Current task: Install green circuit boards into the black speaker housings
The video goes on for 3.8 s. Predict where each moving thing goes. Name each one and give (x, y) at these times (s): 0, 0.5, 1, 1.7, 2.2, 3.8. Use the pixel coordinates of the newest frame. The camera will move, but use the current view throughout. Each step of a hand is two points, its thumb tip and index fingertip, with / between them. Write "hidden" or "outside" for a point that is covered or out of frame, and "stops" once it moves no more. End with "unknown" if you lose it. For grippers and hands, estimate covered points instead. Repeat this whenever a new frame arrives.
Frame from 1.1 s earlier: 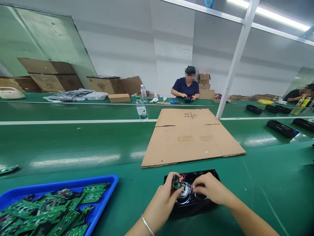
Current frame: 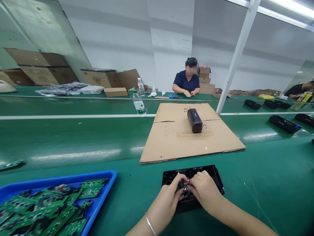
black speaker housing: (193, 187) (193, 187) (193, 187) (193, 187) (193, 187) (277, 170)
green circuit board: (183, 186) (181, 186) (176, 185) (178, 180) (182, 182) hidden
left hand: (184, 188)/(189, 183) (184, 185)/(188, 182) (180, 190)/(181, 185) (180, 183)/(183, 173) (180, 187)/(188, 179) (189, 154)/(188, 147)
right hand: (189, 186)/(188, 187) (188, 186)/(186, 186) (188, 180)/(183, 180) (187, 185)/(186, 189) (187, 184)/(187, 191) (271, 167)/(278, 161)

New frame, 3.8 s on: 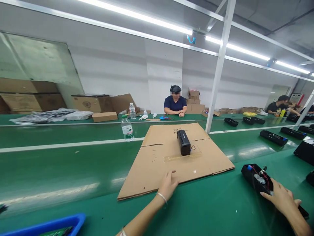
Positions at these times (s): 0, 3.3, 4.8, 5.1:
black speaker housing: (184, 142) (171, 218) (175, 228) (175, 228)
green circuit board: (2, 209) (58, 188) (130, 206) (128, 221)
left hand: (177, 181)/(177, 172) (71, 187)/(68, 187) (139, 211)/(148, 192) (143, 221)/(146, 209)
right hand: (262, 186)/(268, 177) (145, 222)/(138, 216) (148, 207)/(152, 205) (151, 204)/(158, 203)

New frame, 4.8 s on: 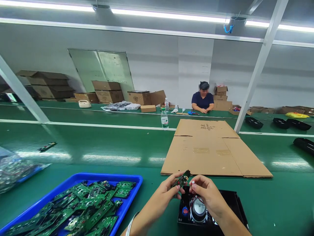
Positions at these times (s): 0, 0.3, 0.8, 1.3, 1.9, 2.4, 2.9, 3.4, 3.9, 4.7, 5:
green circuit board: (181, 180) (180, 191) (179, 180) (177, 181) (179, 193) (179, 194) (180, 201) (181, 202) (182, 190) (186, 193) (184, 190)
left hand: (182, 187)/(186, 174) (185, 196)/(186, 187) (182, 181)/(181, 178) (175, 172)/(178, 175) (179, 179)/(186, 173) (184, 179)/(190, 177) (188, 182)/(190, 185) (187, 181)/(186, 188) (185, 182)/(188, 174) (192, 198)/(188, 192) (189, 200)/(190, 186)
right hand: (190, 186)/(191, 185) (191, 184)/(195, 186) (193, 184)/(191, 184) (193, 189)/(197, 188) (192, 186)/(189, 185) (187, 194)/(190, 198) (188, 194)/(187, 204) (188, 195)/(185, 203) (188, 194)/(187, 185) (191, 196)/(184, 191) (189, 192)/(188, 196)

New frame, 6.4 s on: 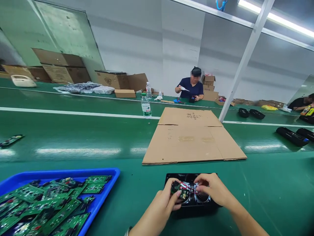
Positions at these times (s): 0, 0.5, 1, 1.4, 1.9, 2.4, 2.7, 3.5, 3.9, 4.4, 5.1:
green circuit board: (180, 191) (179, 190) (183, 192) (183, 193) (176, 193) (178, 191) (179, 191) (179, 192) (180, 198) (181, 196) (183, 197)
left hand: (185, 189)/(182, 185) (182, 188)/(181, 184) (182, 195)/(188, 188) (183, 195)/(190, 190) (180, 195)/(180, 194) (182, 193)/(177, 192) (183, 192)/(181, 189) (182, 196)/(182, 193) (183, 200)/(186, 197) (183, 200)/(187, 195) (184, 199)/(192, 198)
right hand: (198, 190)/(194, 191) (190, 189)/(189, 193) (189, 192)/(187, 194) (189, 196)/(186, 192) (192, 188)/(188, 183) (192, 191)/(187, 194) (189, 194)/(186, 198) (190, 192)/(191, 200) (190, 198)/(191, 203) (191, 191)/(190, 200) (191, 193)/(185, 187)

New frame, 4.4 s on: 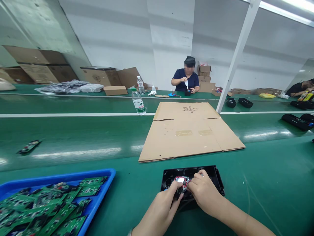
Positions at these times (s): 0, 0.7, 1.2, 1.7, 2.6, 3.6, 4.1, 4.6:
black speaker housing: (192, 187) (192, 187) (192, 187) (191, 186) (235, 186) (279, 177) (279, 177) hidden
green circuit board: (181, 189) (183, 190) (183, 190) (177, 189) (222, 182) hidden hidden hidden
black speaker housing: (188, 92) (188, 92) (188, 92) (188, 92) (188, 92) (195, 117) (195, 133) (196, 183)
left hand: (182, 194)/(186, 189) (182, 193)/(190, 192) (182, 194)/(188, 197) (179, 190)/(182, 185) (183, 181)/(179, 174) (191, 128)/(187, 124) (188, 144)/(184, 142) (170, 201)/(171, 191)
right hand: (189, 184)/(189, 192) (189, 186)/(183, 181) (190, 186)/(186, 183) (193, 203)/(187, 172) (244, 202)/(236, 168) (211, 155)/(212, 148) (212, 155)/(212, 148) (219, 153)/(221, 148)

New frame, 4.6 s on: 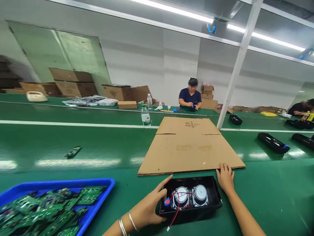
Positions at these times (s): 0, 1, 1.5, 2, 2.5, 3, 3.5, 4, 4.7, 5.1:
green circuit board: (73, 152) (75, 150) (76, 150) (92, 155) (132, 167) (129, 176) (127, 175) (137, 174) (154, 175) (160, 174)

